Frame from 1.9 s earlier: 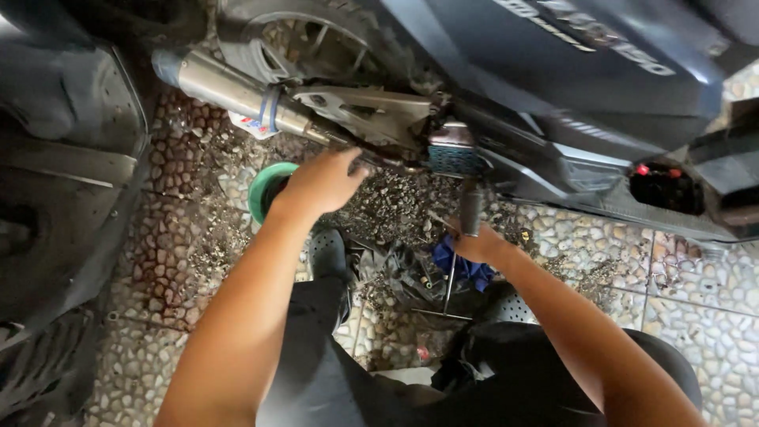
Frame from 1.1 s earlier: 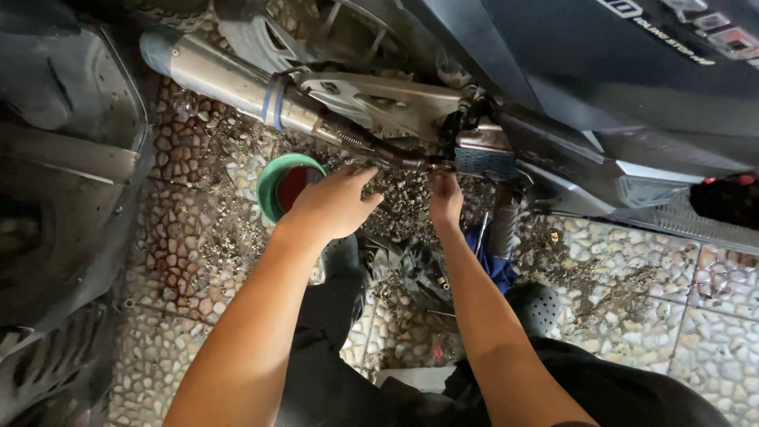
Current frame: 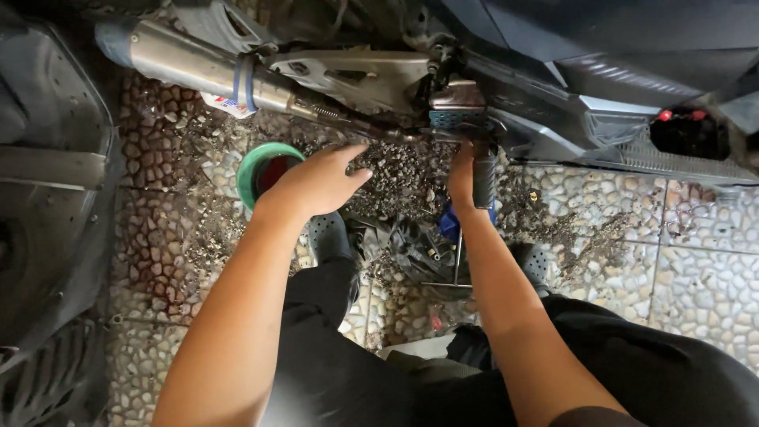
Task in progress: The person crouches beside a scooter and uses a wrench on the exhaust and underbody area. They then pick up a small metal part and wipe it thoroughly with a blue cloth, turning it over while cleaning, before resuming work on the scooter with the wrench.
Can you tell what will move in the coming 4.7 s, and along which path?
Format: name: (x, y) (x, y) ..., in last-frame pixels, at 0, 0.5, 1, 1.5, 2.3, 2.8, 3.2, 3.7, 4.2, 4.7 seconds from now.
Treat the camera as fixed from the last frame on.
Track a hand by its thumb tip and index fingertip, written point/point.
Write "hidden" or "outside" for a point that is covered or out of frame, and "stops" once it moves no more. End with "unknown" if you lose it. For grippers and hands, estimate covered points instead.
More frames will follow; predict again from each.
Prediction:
metal ring wrench: hidden (419, 151) (434, 148) (428, 147) (429, 148) (432, 141) (413, 158) (413, 149) (433, 146) (433, 145)
left hand: (370, 172)/(361, 142) (370, 172)/(362, 144) (375, 178)/(369, 148) (374, 179)/(365, 149) (379, 178)/(371, 151) (380, 177)/(371, 148) (376, 178)/(369, 148) (381, 180)/(374, 150) (381, 183)/(375, 154) (375, 180)/(367, 150)
right hand: (459, 151)/(461, 138) (419, 156)/(415, 155) (432, 150)/(432, 148) (434, 155)/(435, 155) (432, 147)/(429, 151) (442, 147)/(440, 145) (418, 153)/(410, 155) (422, 140)/(413, 148) (431, 143)/(435, 150) (438, 153)/(441, 145)

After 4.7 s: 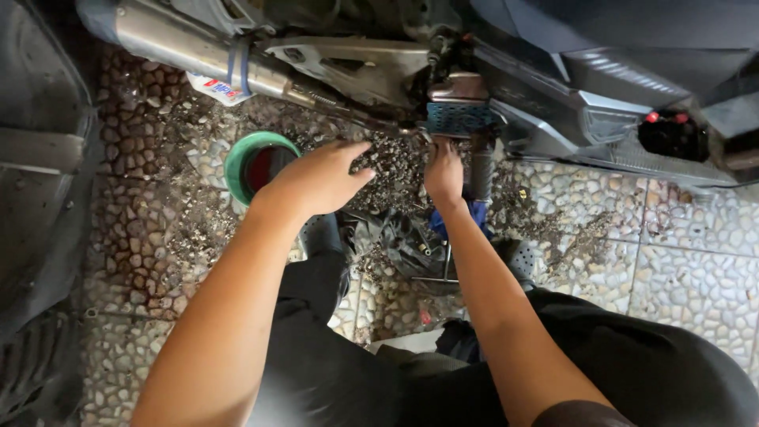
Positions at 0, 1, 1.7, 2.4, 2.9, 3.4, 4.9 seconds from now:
metal ring wrench: (428, 138) (427, 135) (430, 152) (412, 152) (414, 151) (423, 170) (591, 168)
left hand: (373, 172)/(364, 140) (374, 172)/(365, 145) (371, 170)/(362, 140) (376, 173)/(368, 145) (379, 172)/(370, 143) (391, 172)/(382, 140) (524, 170)/(528, 153)
right hand: (434, 146)/(436, 138) (428, 139)/(430, 146) (428, 154)/(429, 151) (423, 127)/(417, 133) (427, 129)/(421, 136) (406, 166)/(401, 173) (543, 164)/(534, 161)

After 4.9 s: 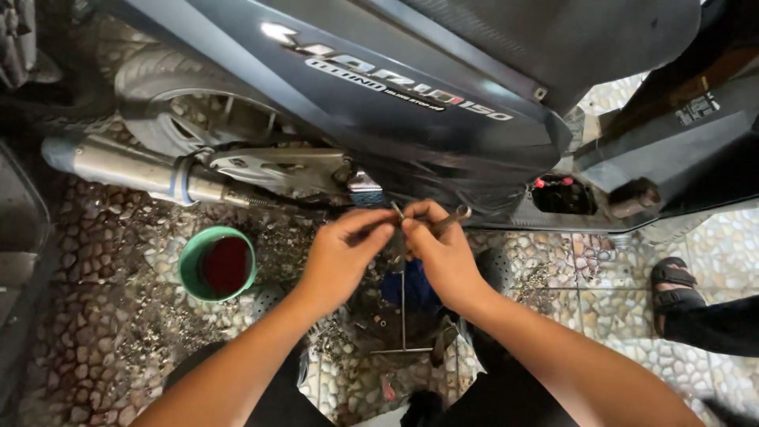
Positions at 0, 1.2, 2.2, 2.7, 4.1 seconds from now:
metal ring wrench: (445, 221) (390, 219) (402, 244) (390, 249) (399, 247)
small metal bolt: (397, 210) (409, 236) (386, 217) (377, 222) (371, 211)
left hand: (387, 230)/(392, 216) (395, 241)/(396, 226) (377, 230)/(380, 219) (367, 230)/(365, 218) (363, 225)/(363, 207)
right hand: (408, 222)/(404, 221) (409, 240)/(408, 232) (407, 236)/(406, 209) stops

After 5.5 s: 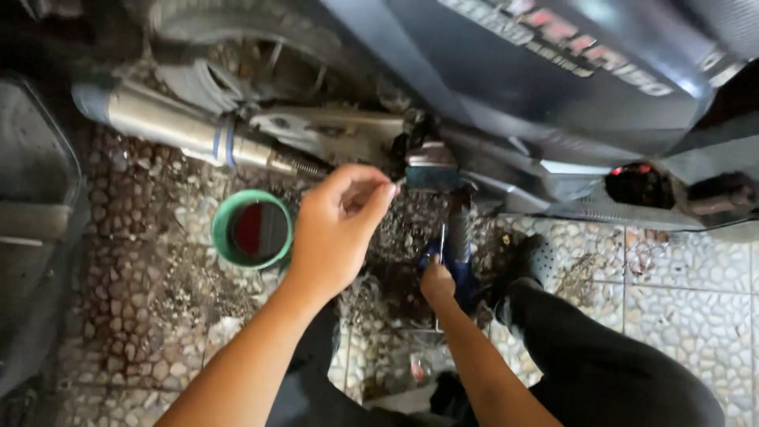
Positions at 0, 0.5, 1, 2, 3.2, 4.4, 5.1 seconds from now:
metal ring wrench: (441, 246) (467, 261) (467, 261) (467, 261) (467, 261) (467, 261) hidden
small metal bolt: (398, 183) (416, 181) (426, 183) (416, 170) (424, 171) (463, 280) (459, 266)
blue cloth: (448, 267) (448, 267) (448, 267) (456, 244) (475, 303) (504, 311) (540, 299)
left hand: (390, 190)/(390, 188) (407, 190)/(404, 187) (420, 198)/(421, 194) (410, 178)/(407, 178) (419, 179)/(414, 175) (460, 288)/(460, 278) (451, 276)/(451, 261)
right hand: (432, 269)/(439, 252) (403, 294)/(403, 280) (394, 289)/(402, 279) (463, 245)/(483, 234) (520, 256)/(496, 232) (509, 308)/(482, 263) (518, 273)/(500, 263)

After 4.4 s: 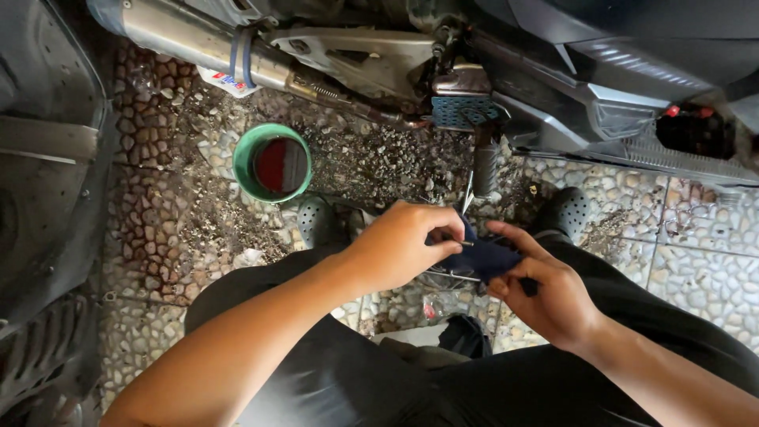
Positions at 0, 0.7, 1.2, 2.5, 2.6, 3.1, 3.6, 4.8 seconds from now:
small metal bolt: (465, 243) (462, 227) hidden hidden hidden hidden hidden hidden
blue cloth: (487, 256) (525, 238) (514, 246) (544, 223) (551, 239) (527, 239) (490, 228) (478, 199)
left hand: (461, 251)/(462, 241) (452, 237)/(453, 222) (468, 250)/(468, 236) (461, 238)/(467, 211) (462, 243)/(467, 231) (457, 217)/(446, 196) (444, 215)/(430, 199) (400, 159)/(424, 140)
right hand: (512, 276)/(489, 228) (526, 241)/(507, 230) (504, 255)/(491, 214) (538, 220)/(536, 199) (532, 227)/(530, 206) (506, 233)/(491, 215) (515, 221)/(528, 193) (530, 190)/(535, 185)

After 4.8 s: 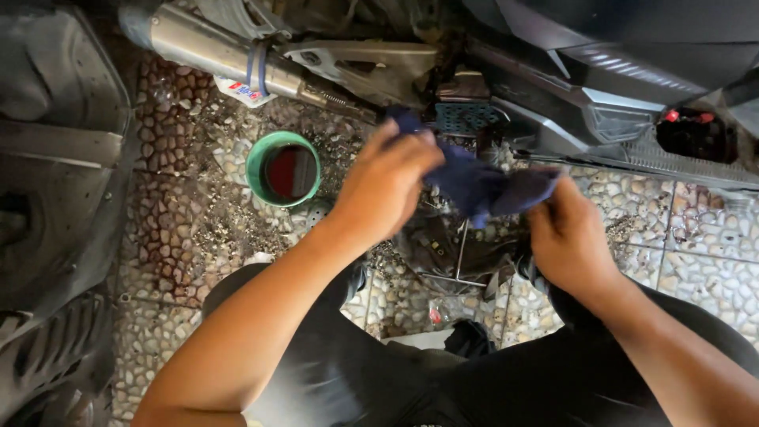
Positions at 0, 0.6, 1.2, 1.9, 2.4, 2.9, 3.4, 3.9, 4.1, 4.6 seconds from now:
blue cloth: (472, 180) (452, 206) (467, 185) (460, 206) (468, 211) (472, 220) (476, 215) (471, 214) (472, 215) (484, 197)
left hand: (409, 163)/(431, 147) (384, 215)/(408, 215) (454, 184)/(464, 182) (473, 223)/(470, 206) (474, 213)/(468, 202) (480, 223)/(463, 208) (466, 215)/(474, 216) (480, 229)/(471, 220) (479, 228)/(473, 216) (475, 226)/(471, 205)
right hand: (531, 196)/(536, 191) (493, 230)/(491, 221) (502, 195)/(494, 184) (483, 211)/(478, 201) (493, 211)/(485, 209) (488, 221)/(480, 221) (494, 224)/(492, 209) (498, 223)/(499, 214) (496, 228)/(500, 217) (515, 208)/(519, 201)

